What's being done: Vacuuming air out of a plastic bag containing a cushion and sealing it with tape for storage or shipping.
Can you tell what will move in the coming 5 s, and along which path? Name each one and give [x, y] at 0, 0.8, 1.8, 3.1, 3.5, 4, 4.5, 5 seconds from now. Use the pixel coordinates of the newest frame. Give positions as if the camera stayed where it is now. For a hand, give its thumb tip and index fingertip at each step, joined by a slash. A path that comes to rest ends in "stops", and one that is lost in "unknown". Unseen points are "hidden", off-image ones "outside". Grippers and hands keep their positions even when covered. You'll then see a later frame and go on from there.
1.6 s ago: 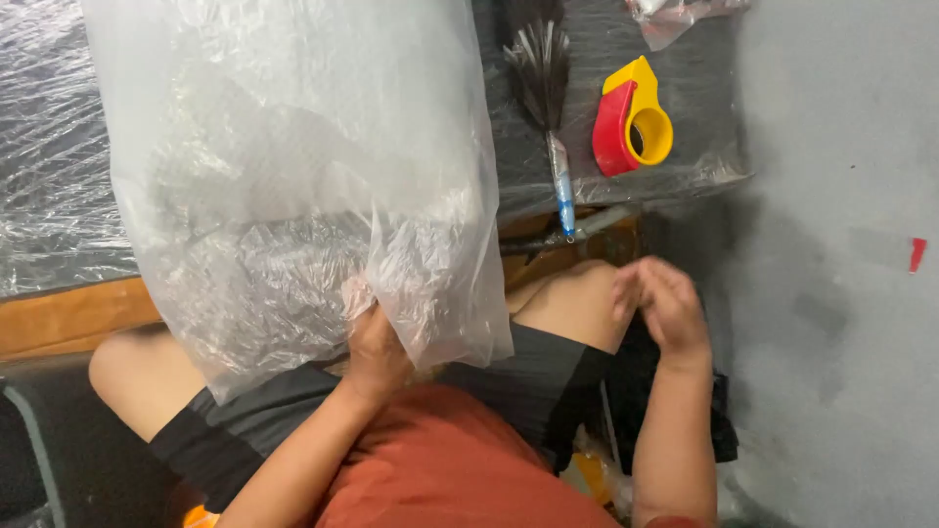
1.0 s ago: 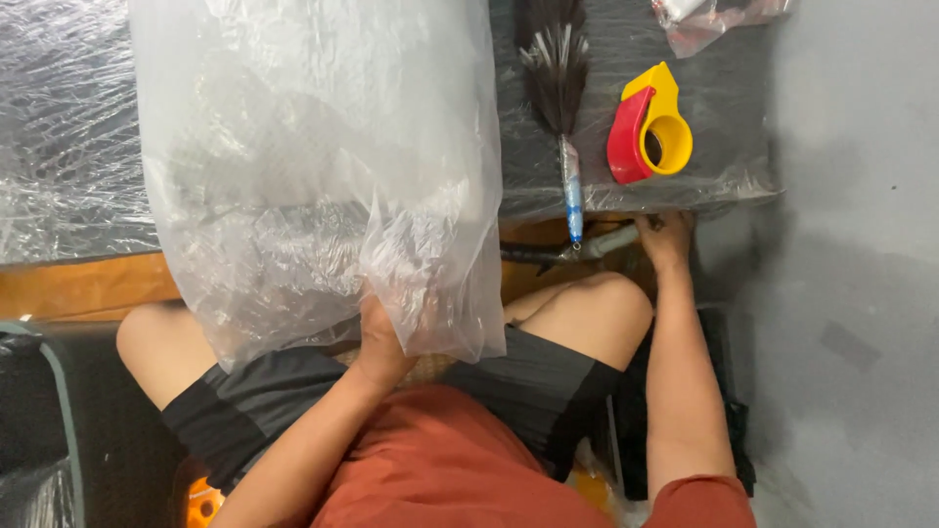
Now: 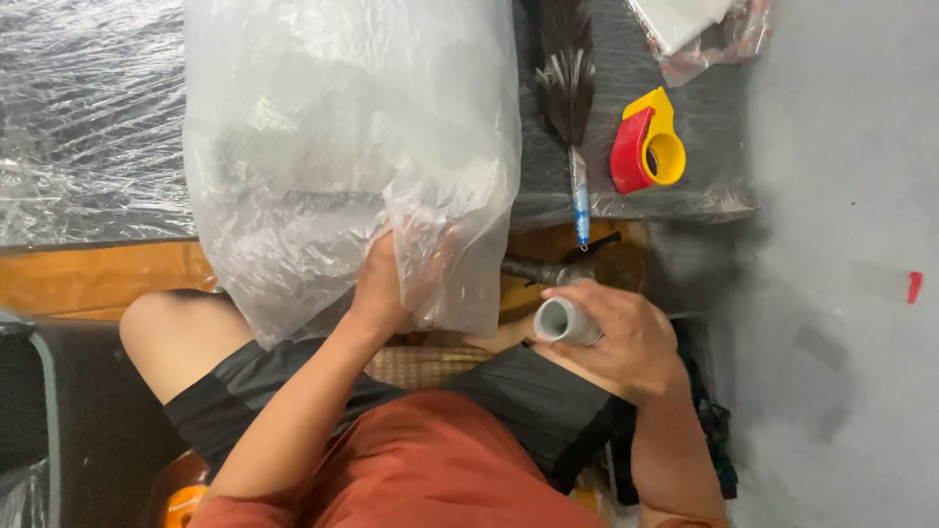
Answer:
white cushion in a clear plastic bag: [352, 147] [354, 148] [350, 150] [378, 139] [362, 141] stops
black vacuum hose with grey nozzle: [565, 318] hidden [432, 347] stops
left hand: [459, 239]/[442, 238] [459, 251]/[454, 243] [449, 255]/[451, 248] [477, 263]/[480, 287] [460, 243]/[478, 262] [468, 255]/[479, 264] [468, 269]/[477, 262] [475, 266]/[477, 268]
right hand: [544, 344]/[548, 298] [447, 314]/[465, 253] [500, 277]/[499, 241] [489, 251]/[509, 255] [479, 286]/[510, 250] [479, 278]/[533, 249] [480, 272]/[517, 251] [488, 275]/[518, 259]

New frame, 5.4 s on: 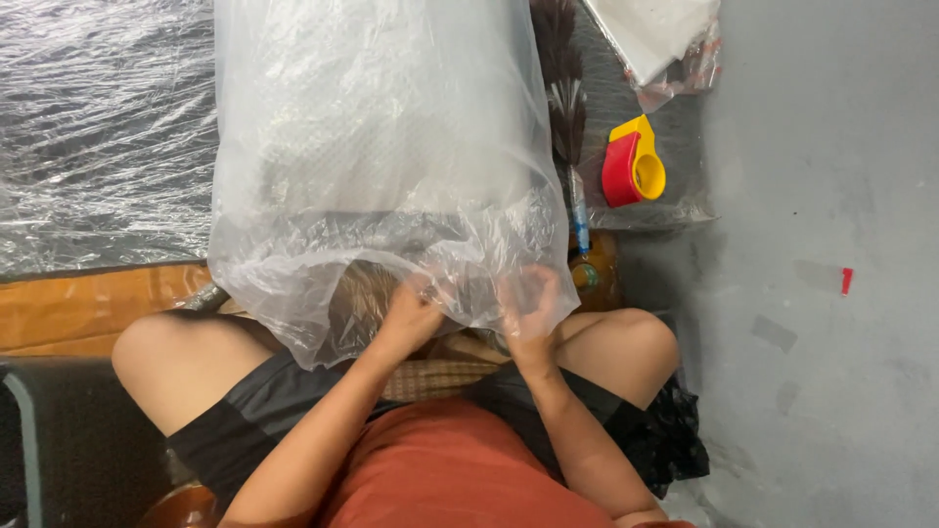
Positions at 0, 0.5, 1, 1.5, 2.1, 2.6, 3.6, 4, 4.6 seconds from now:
black vacuum hose with grey nozzle: [499, 337] [499, 337] [499, 337] [499, 337] [499, 337] [491, 329] [502, 318] [501, 327] [496, 329]
left hand: [452, 282]/[446, 279] [460, 263]/[462, 254] [496, 265]/[478, 262] [494, 258]/[480, 248] [501, 245]/[497, 233] [494, 247]/[497, 231] [424, 308]/[419, 245] [455, 282]/[445, 293] [416, 266]/[421, 277]
right hand: [497, 284]/[527, 270] [496, 280]/[519, 269] [519, 323]/[533, 328] [566, 269]/[586, 246] [618, 254]/[582, 250] [493, 268]/[483, 247] [487, 288]/[484, 256] [493, 281]/[488, 247] [488, 275]/[487, 245]

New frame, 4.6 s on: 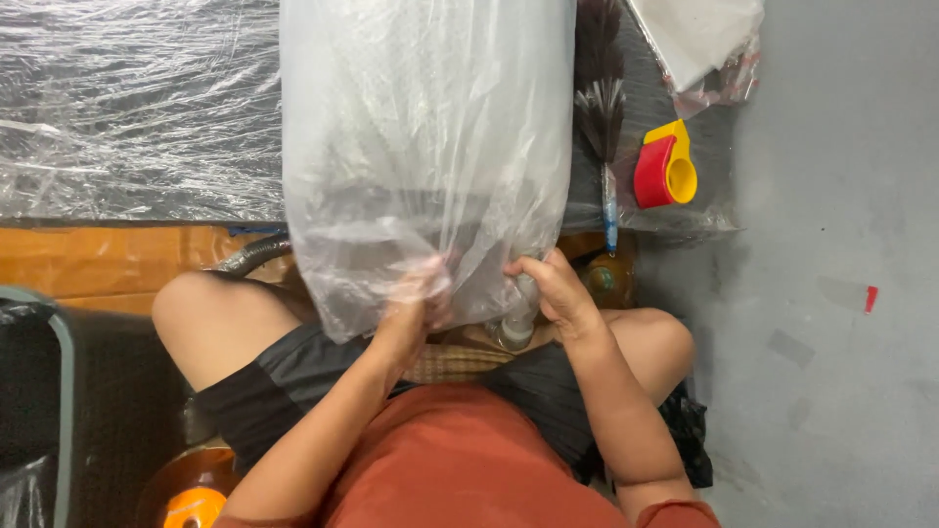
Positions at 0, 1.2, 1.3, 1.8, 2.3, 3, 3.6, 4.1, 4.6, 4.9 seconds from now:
white cushion in a clear plastic bag: [427, 150] [429, 147] [428, 146] [427, 144] [422, 143] [425, 142] [428, 134] [433, 128] [436, 117] [429, 116]
black vacuum hose with grey nozzle: [518, 317] [496, 321] [495, 320] [496, 322] [497, 323] [495, 321] [495, 322] [488, 325] [478, 330] [475, 327]
left hand: [442, 253]/[446, 265] [469, 290]/[452, 281] [446, 302]/[427, 280] [375, 280]/[367, 266] [368, 268]/[348, 287] [276, 259]/[252, 242] [367, 259]/[368, 260] [440, 251]/[401, 244] [440, 251]/[436, 255] [440, 260]/[435, 276]
right hand: [507, 272]/[508, 244] [471, 257]/[489, 236] [470, 258]/[490, 235] [471, 259]/[490, 234] [473, 260]/[489, 237] [471, 257]/[488, 236] [467, 258]/[483, 236] [468, 250]/[478, 234] [449, 241]/[466, 220] [444, 253]/[463, 228]

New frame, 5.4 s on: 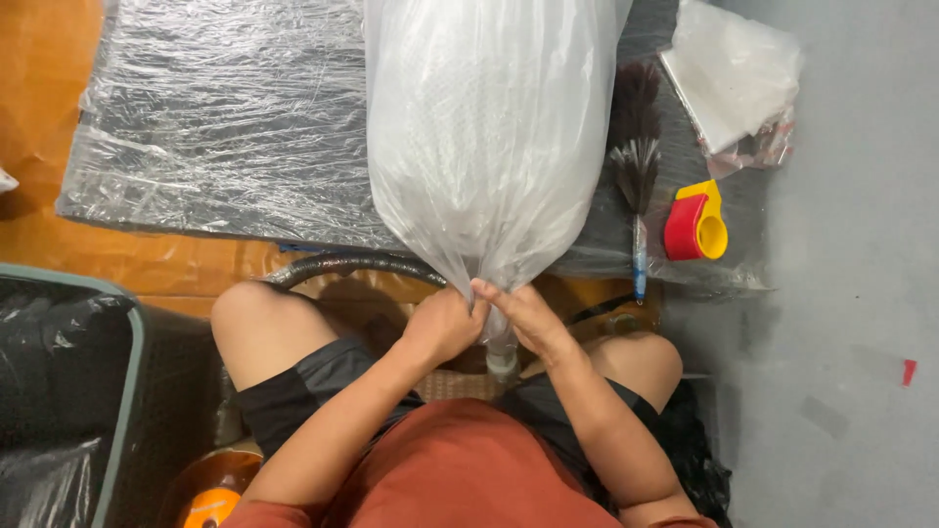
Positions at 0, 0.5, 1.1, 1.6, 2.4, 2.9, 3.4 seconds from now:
white cushion in a clear plastic bag: [489, 139] [492, 127] [495, 122] [493, 120] [493, 125] [511, 122] [497, 106]
left hand: [489, 285]/[468, 317] [476, 300]/[458, 310] [464, 305]/[458, 280] [474, 312]/[467, 287] [444, 217]/[388, 165] [472, 185]/[403, 123] [216, 345]/[219, 342]
right hand: [473, 284]/[481, 263] [455, 275]/[478, 254] [462, 269]/[481, 253] [441, 283]/[463, 258] [471, 280]/[482, 262] [482, 267]/[475, 267] [483, 259]/[493, 278]

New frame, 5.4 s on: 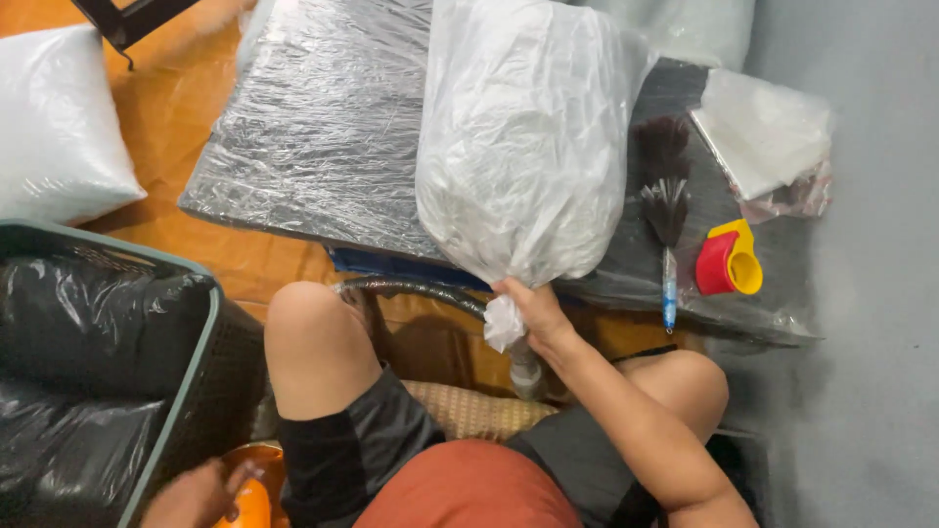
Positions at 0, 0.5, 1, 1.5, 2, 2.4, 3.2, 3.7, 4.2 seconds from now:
white cushion in a clear plastic bag: [525, 144] [526, 146] [527, 128] [523, 118] [523, 119] [523, 123] stops
black vacuum hose with grey nozzle: [525, 367] [517, 361] [511, 355] [505, 356] [505, 356] [505, 359] stops
right hand: [496, 287]/[500, 275] [495, 292]/[489, 285] [486, 302]/[483, 290] [483, 303]/[481, 294] stops

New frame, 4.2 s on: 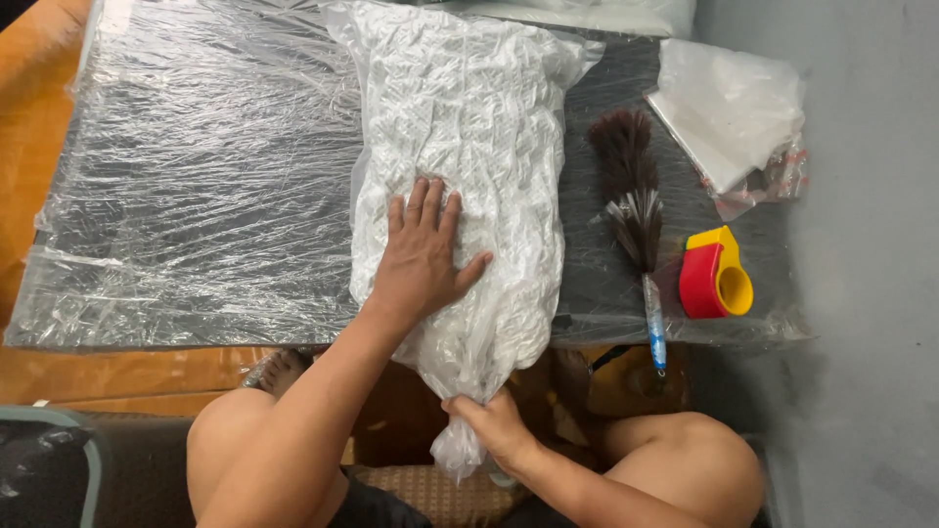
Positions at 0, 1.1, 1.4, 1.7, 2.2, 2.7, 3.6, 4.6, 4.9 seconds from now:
white cushion in a clear plastic bag: [461, 191] [459, 193] [459, 195] [458, 196] [458, 197] [459, 198] [459, 200] [457, 223] [459, 223]
left hand: [487, 254]/[450, 195] [485, 254]/[451, 197] [484, 255]/[450, 198] [484, 255]/[450, 199] [485, 255]/[449, 200] [485, 256]/[450, 201] [485, 257]/[452, 203] [519, 309]/[485, 221] [519, 309]/[487, 221]

